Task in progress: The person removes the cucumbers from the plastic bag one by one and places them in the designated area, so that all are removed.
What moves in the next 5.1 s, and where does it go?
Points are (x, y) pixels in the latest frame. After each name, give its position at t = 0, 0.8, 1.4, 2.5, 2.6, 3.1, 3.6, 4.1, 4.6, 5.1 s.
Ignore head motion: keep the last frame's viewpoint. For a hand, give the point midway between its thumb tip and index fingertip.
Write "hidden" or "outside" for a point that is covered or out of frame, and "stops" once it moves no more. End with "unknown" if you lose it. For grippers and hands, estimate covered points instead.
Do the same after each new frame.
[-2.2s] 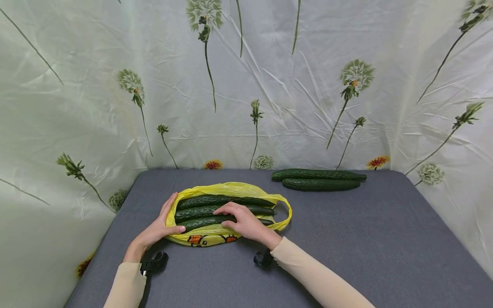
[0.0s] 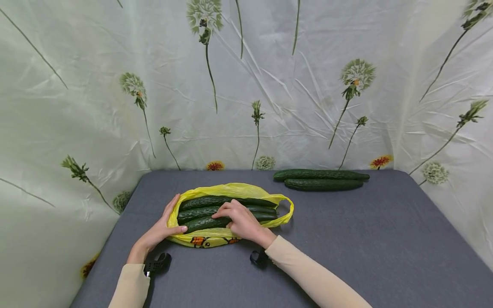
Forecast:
green cucumber with thin stem: (227, 222) (226, 216) (225, 215) (228, 207) (230, 207) (237, 205) (248, 204) (259, 203) (271, 201) (279, 200)
right hand: (219, 220) (218, 217) (215, 216) (226, 204) (227, 204) (236, 204) (245, 204) (254, 202) (266, 201) (274, 201)

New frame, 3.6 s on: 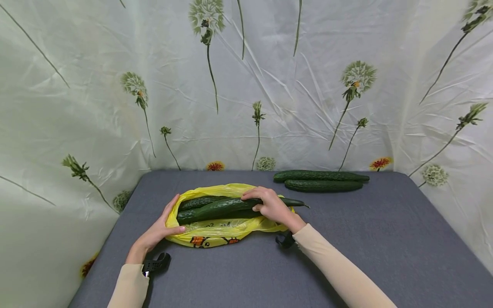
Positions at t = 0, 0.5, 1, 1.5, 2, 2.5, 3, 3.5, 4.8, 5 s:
green cucumber with thin stem: (248, 204) (260, 203) (271, 201) (280, 200) (287, 200) (294, 199) (302, 197) (311, 197) (334, 197) (338, 196)
right hand: (245, 204) (254, 202) (266, 202) (274, 202) (281, 202) (288, 201) (296, 199) (305, 198) (327, 197) (330, 196)

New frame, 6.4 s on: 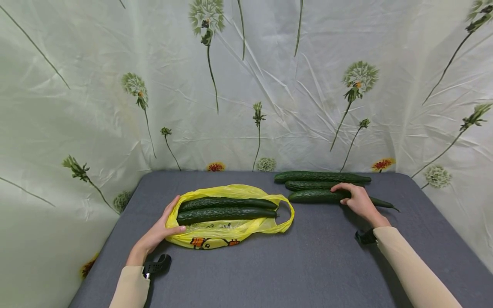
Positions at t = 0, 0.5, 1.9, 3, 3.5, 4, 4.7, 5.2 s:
right hand: (337, 197) (338, 197) (323, 195) (296, 196) (285, 198) (275, 200) (251, 206) (238, 211)

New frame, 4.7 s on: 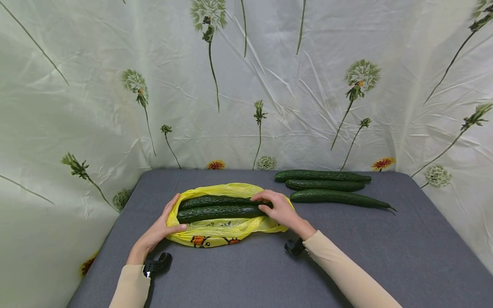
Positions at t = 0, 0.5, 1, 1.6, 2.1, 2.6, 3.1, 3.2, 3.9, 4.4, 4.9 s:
right hand: (252, 205) (239, 210) (228, 213) (220, 213) (216, 214) (218, 214) (219, 214) (219, 214) (219, 212) (219, 210) (222, 209)

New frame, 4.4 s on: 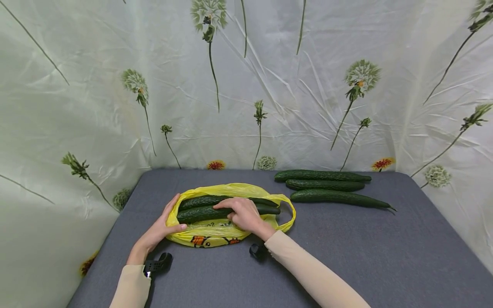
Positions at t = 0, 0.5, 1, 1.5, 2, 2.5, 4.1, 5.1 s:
dark green bumpy cucumber: (229, 211) (230, 211) (234, 209) (243, 207) (251, 207) (260, 207) (288, 206) (306, 205)
right hand: (220, 210) (222, 209) (229, 207) (238, 207) (246, 208) (255, 207) (282, 209) (300, 206)

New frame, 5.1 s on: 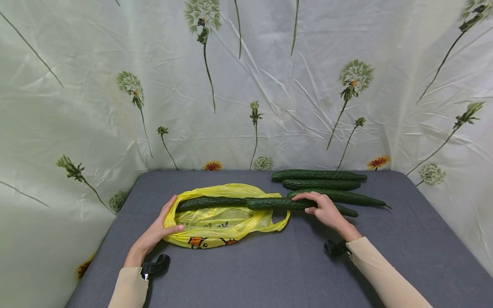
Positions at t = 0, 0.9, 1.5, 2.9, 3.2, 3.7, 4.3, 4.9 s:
dark green bumpy cucumber: (303, 204) (317, 204) (329, 204) (342, 207) stops
right hand: (297, 206) (311, 206) (322, 207) (336, 207) stops

